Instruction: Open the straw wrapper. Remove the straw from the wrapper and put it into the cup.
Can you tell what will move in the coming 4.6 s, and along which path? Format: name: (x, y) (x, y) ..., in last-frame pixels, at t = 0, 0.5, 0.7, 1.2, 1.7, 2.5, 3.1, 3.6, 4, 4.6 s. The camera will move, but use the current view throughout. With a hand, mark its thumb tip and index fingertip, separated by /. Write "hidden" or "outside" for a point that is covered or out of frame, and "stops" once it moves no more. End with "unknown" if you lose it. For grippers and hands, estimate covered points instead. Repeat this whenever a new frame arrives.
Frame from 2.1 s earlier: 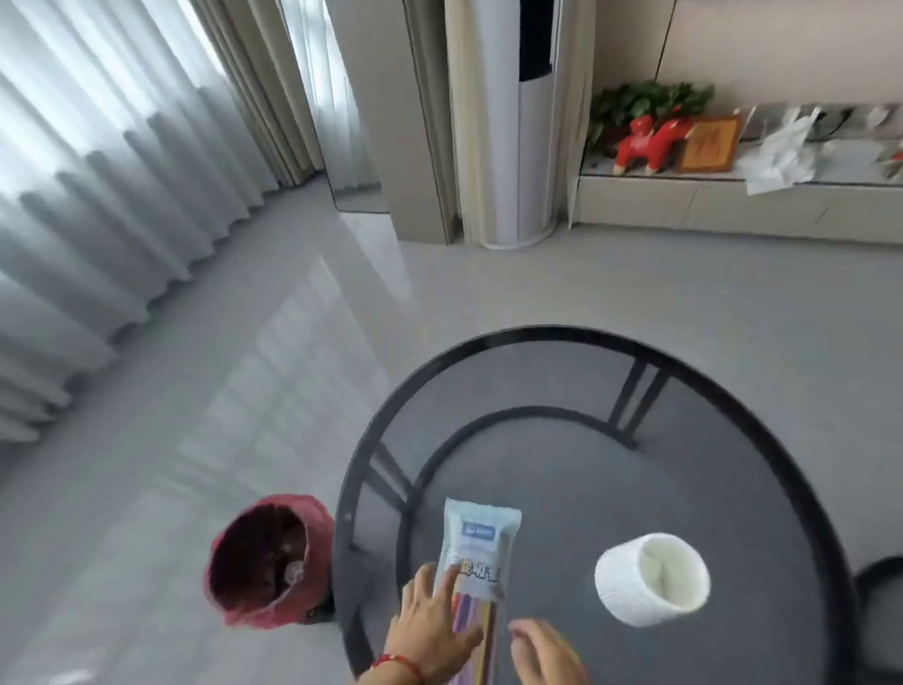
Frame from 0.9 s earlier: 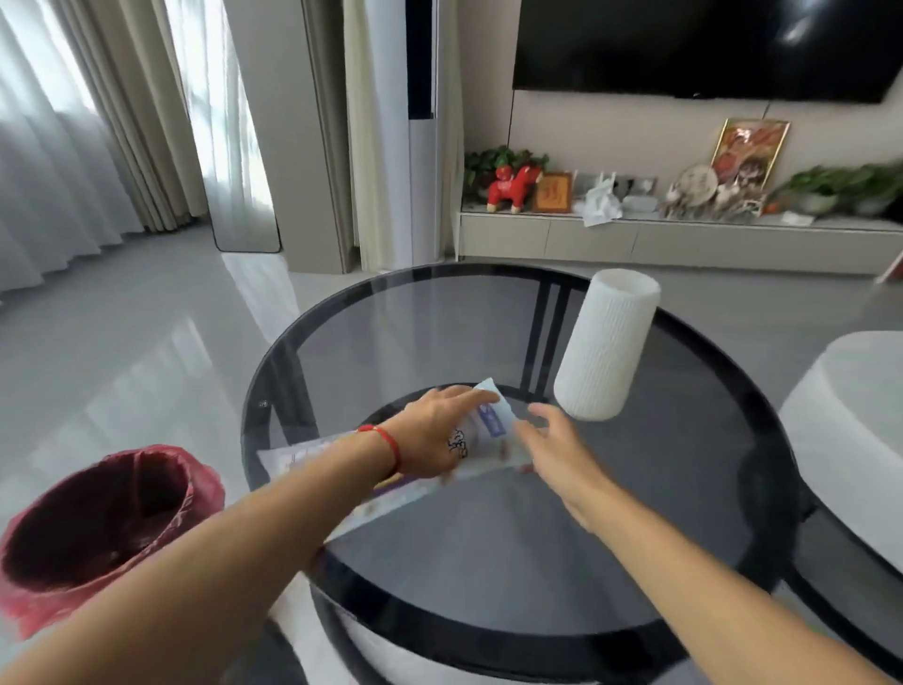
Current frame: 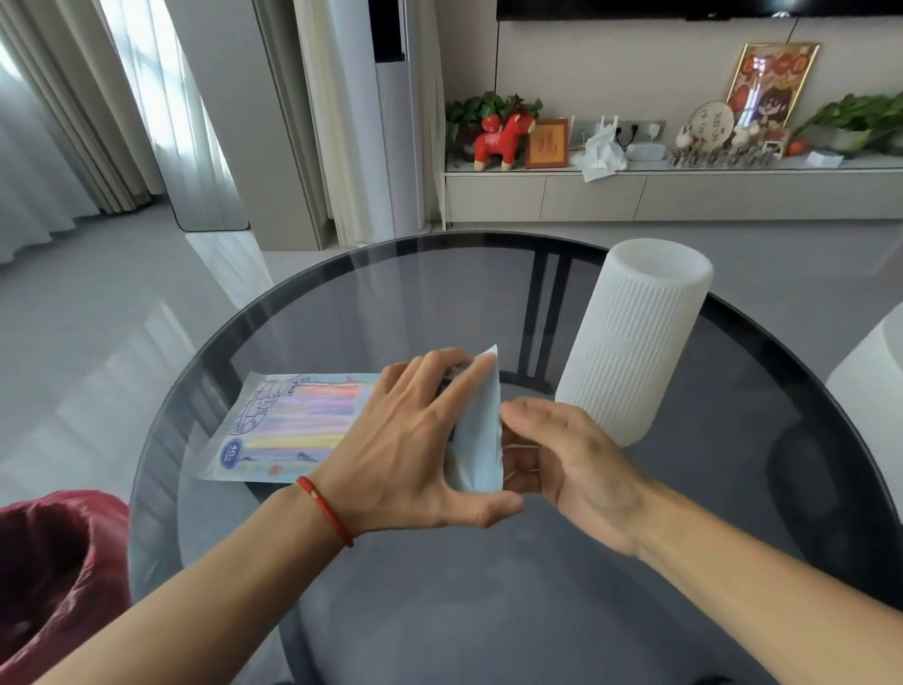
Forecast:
light blue plastic straw packet: (353, 428) (347, 431) (346, 431) (336, 449) (349, 439) (337, 437) (317, 434) (315, 442) (328, 456) (306, 476)
bunch of pink, yellow and teal straws: hidden hidden hidden hidden hidden hidden (485, 419) (512, 433) (603, 455) (728, 366)
left hand: (522, 501)/(491, 353) (516, 497)/(483, 342) (513, 497)/(476, 389) (484, 478)/(451, 478) (460, 454)/(437, 465) (438, 475)/(452, 371) (419, 465)/(426, 393) (423, 473)/(434, 407) (448, 486)/(457, 424) (430, 497)/(458, 442)
right hand: (498, 400)/(473, 431) (484, 415)/(448, 421) (482, 416)/(465, 441) (479, 453)/(484, 486) (482, 462)/(479, 485) (507, 401)/(511, 405) (517, 415)/(508, 402) (541, 402)/(542, 407) (580, 418)/(556, 427) (693, 325)/(709, 381)

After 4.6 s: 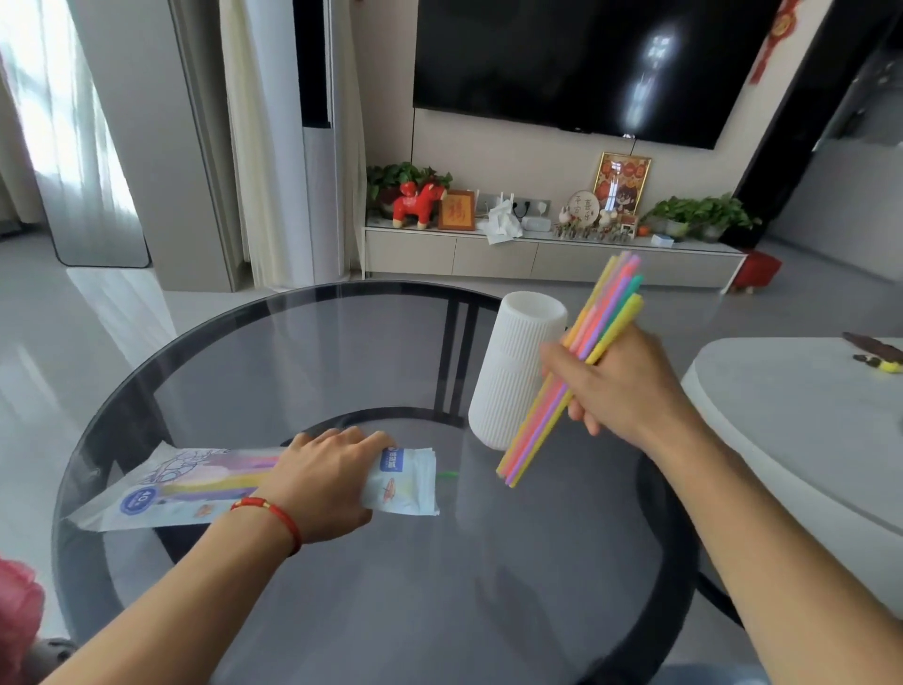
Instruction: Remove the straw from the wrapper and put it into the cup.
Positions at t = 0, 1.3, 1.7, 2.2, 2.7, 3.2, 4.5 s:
light blue plastic straw packet: (257, 483) (272, 482) (268, 470) (272, 420) (261, 437) (251, 452) (249, 471)
bunch of pink, yellow and teal straws: (570, 370) (550, 294) stops
bunch of green, orange, yellow and purple straws: hidden hidden hidden hidden (446, 462) (451, 431) (634, 367)
left hand: (368, 495)/(391, 448) (391, 495)/(404, 430) (372, 490)/(394, 421) (364, 475)/(409, 405) (348, 490)/(393, 409) (332, 487)/(375, 405) (342, 473)/(374, 436)
right hand: (551, 346)/(563, 383) (541, 255)/(546, 286) (618, 250)/(601, 256) (457, 443)/(439, 459) (451, 440)/(436, 446) (485, 427)/(482, 422) (586, 347)/(572, 375)

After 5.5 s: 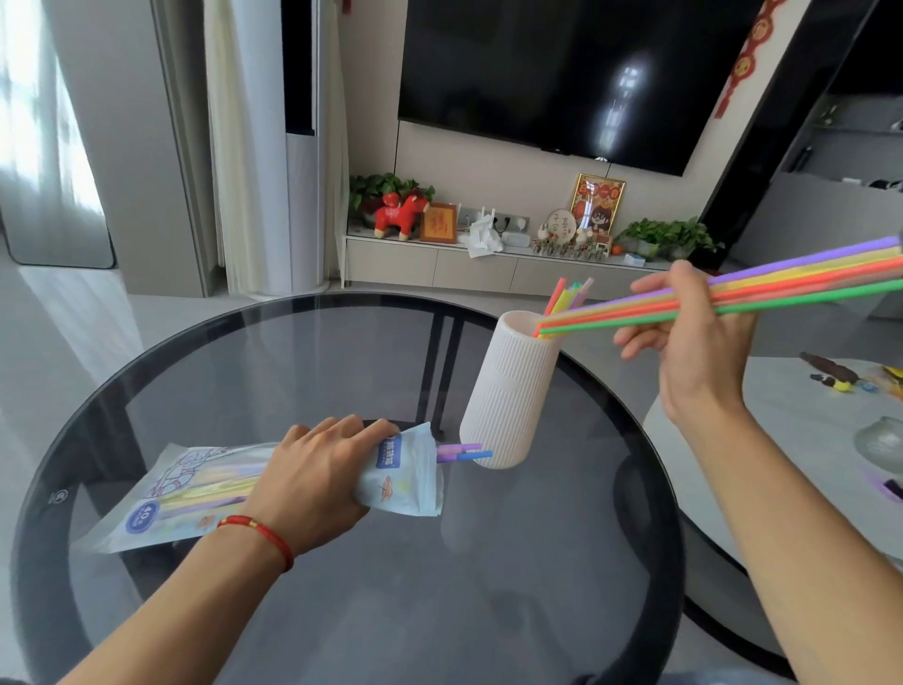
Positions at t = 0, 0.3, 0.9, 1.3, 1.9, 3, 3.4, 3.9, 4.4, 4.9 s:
light blue plastic straw packet: (268, 487) (278, 484) (277, 478) (300, 475) (283, 454) (258, 495) (247, 503) (234, 515) stops
bunch of green, orange, yellow and purple straws: (722, 294) (666, 247) (548, 320) (548, 320) (548, 320) hidden hidden hidden hidden hidden
bunch of purple and blue straws: hidden hidden hidden (464, 445) (455, 476) (459, 450) (491, 439) (608, 383) (545, 405) (535, 416)
left hand: (367, 487)/(394, 439) (377, 487)/(401, 437) (375, 486)/(395, 429) (379, 489)/(400, 430) (345, 486)/(384, 431) (408, 469)/(385, 471) (405, 477)/(380, 471) (405, 508)/(401, 475) (408, 509)/(409, 478) (412, 514)/(417, 484)
right hand: (670, 262)/(636, 291) (603, 255)/(588, 274) (664, 227)/(645, 233) (496, 412)/(472, 436) (449, 457)/(436, 462) (535, 404)/(489, 423) (473, 422)/(463, 433) (556, 372)/(548, 403) (499, 407)/(514, 438) (493, 440)/(512, 468)

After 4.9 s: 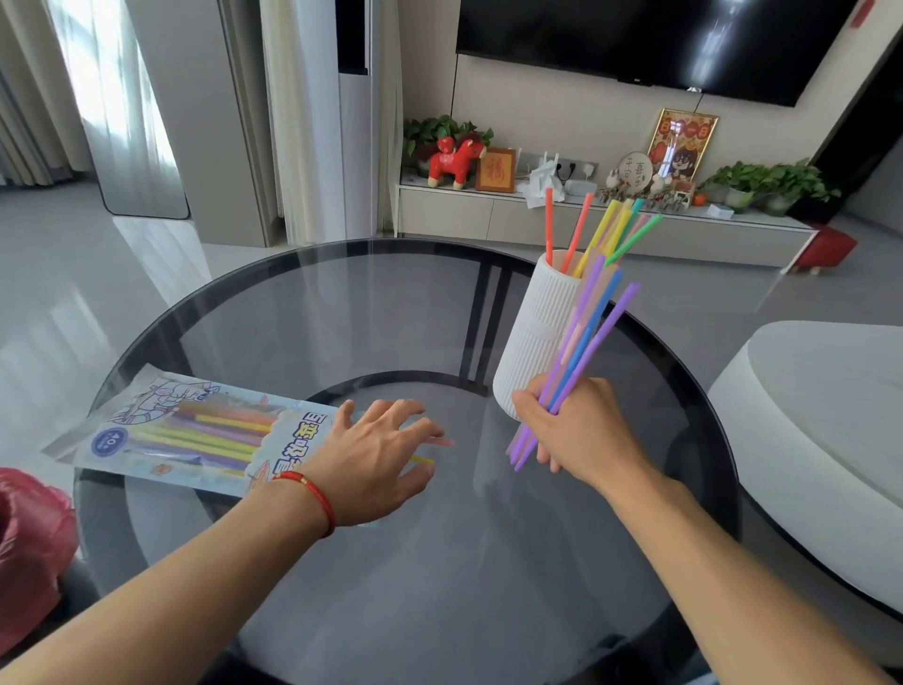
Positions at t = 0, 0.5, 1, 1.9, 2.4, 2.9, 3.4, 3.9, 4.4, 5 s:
light blue plastic straw packet: (229, 438) (229, 438) (229, 438) (229, 438) (229, 438) (298, 352) (285, 363) (262, 410) (233, 429) (231, 435)
bunch of purple and blue straws: (571, 367) (763, 281) (723, 131) (582, 248) stops
bunch of yellow and pink straws: hidden hidden hidden hidden hidden hidden (439, 461) (451, 423) (485, 414) (567, 387)
left hand: (433, 460)/(441, 431) (459, 446)/(478, 406) (444, 434)/(462, 391) (440, 429)/(454, 386) (375, 555)/(417, 404) (379, 478)/(448, 384) (358, 467)/(430, 375) (354, 459)/(399, 365) (424, 436)/(412, 419) (431, 457)/(427, 425)
right hand: (524, 392)/(544, 423) (638, 272)/(617, 296) (625, 176)/(625, 204) (552, 189)/(548, 187) (478, 382)/(483, 395) (458, 415)/(435, 446) (432, 431)/(423, 441) (481, 425)/(476, 421) (559, 402)/(543, 397) (523, 375)/(509, 399)

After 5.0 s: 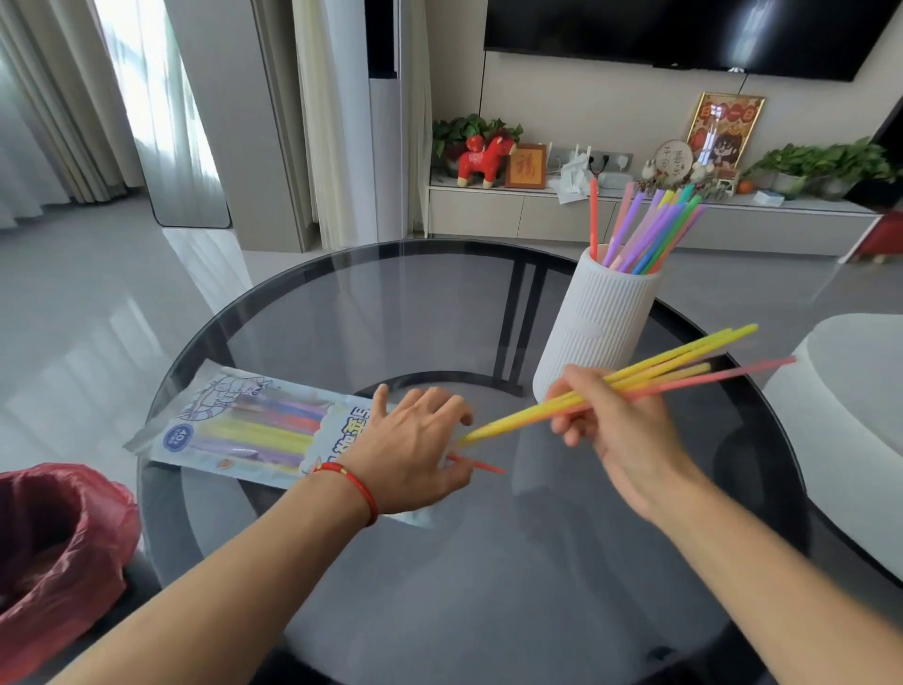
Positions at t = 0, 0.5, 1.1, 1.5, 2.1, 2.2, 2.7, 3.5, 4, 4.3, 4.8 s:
light blue plastic straw packet: (282, 435) (288, 432) (288, 432) (288, 432) (288, 432) (288, 432) (321, 441) (318, 388) (322, 410) (317, 416) (321, 418)
bunch of yellow and pink straws: (614, 387) (622, 366) (869, 247) (751, 127) (631, 233) stops
bunch of purple, red and blue straws: hidden hidden hidden hidden hidden hidden hidden (503, 441) (497, 441) (498, 422) (539, 404)
left hand: (472, 458)/(467, 426) (469, 464)/(475, 430) (487, 412)/(495, 377) (465, 397)/(473, 366) (483, 427)/(465, 351) (469, 491)/(465, 373) (451, 484)/(467, 406) (406, 450)/(469, 375) (418, 467)/(466, 370) (411, 461)/(455, 358) (485, 445)/(483, 388)
right hand: (567, 374)/(553, 399) (570, 386)/(589, 419) (775, 205)/(744, 232) (641, 177)/(643, 218) (647, 177)/(646, 139) (639, 200)/(624, 187) (537, 387)/(529, 416) (496, 426)/(488, 424) (489, 431)/(480, 426) (503, 423)/(495, 412) (607, 395)/(589, 383)

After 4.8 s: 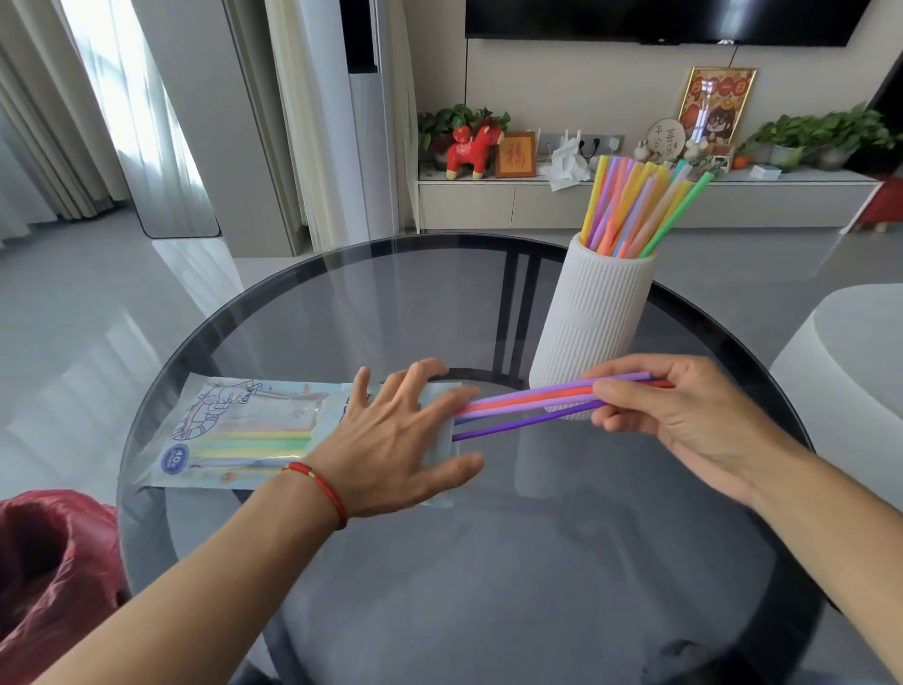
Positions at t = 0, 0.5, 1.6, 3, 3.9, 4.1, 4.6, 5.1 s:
light blue plastic straw packet: (296, 436) (300, 445) (293, 461) (293, 461) (317, 457) (317, 466) (314, 362) (299, 423)
bunch of purple, red and blue straws: (536, 403) (599, 408) (636, 359) (656, 179) (644, 218) stops
bunch of green, yellow and orange straws: hidden hidden hidden hidden hidden hidden (504, 457) (497, 413)
left hand: (480, 451)/(475, 389) (495, 443)/(478, 441) (503, 485)/(486, 463) (474, 421)/(472, 362) (434, 519)/(471, 410) (439, 490)/(471, 404) (406, 450)/(482, 373) (385, 466)/(438, 351)
right hand: (606, 390)/(587, 377) (553, 426)/(526, 442) (568, 396)/(568, 428) (610, 171)/(681, 90) (505, 396)/(504, 421) (503, 403)/(490, 444) (486, 414)/(459, 455) (525, 398)/(511, 385)

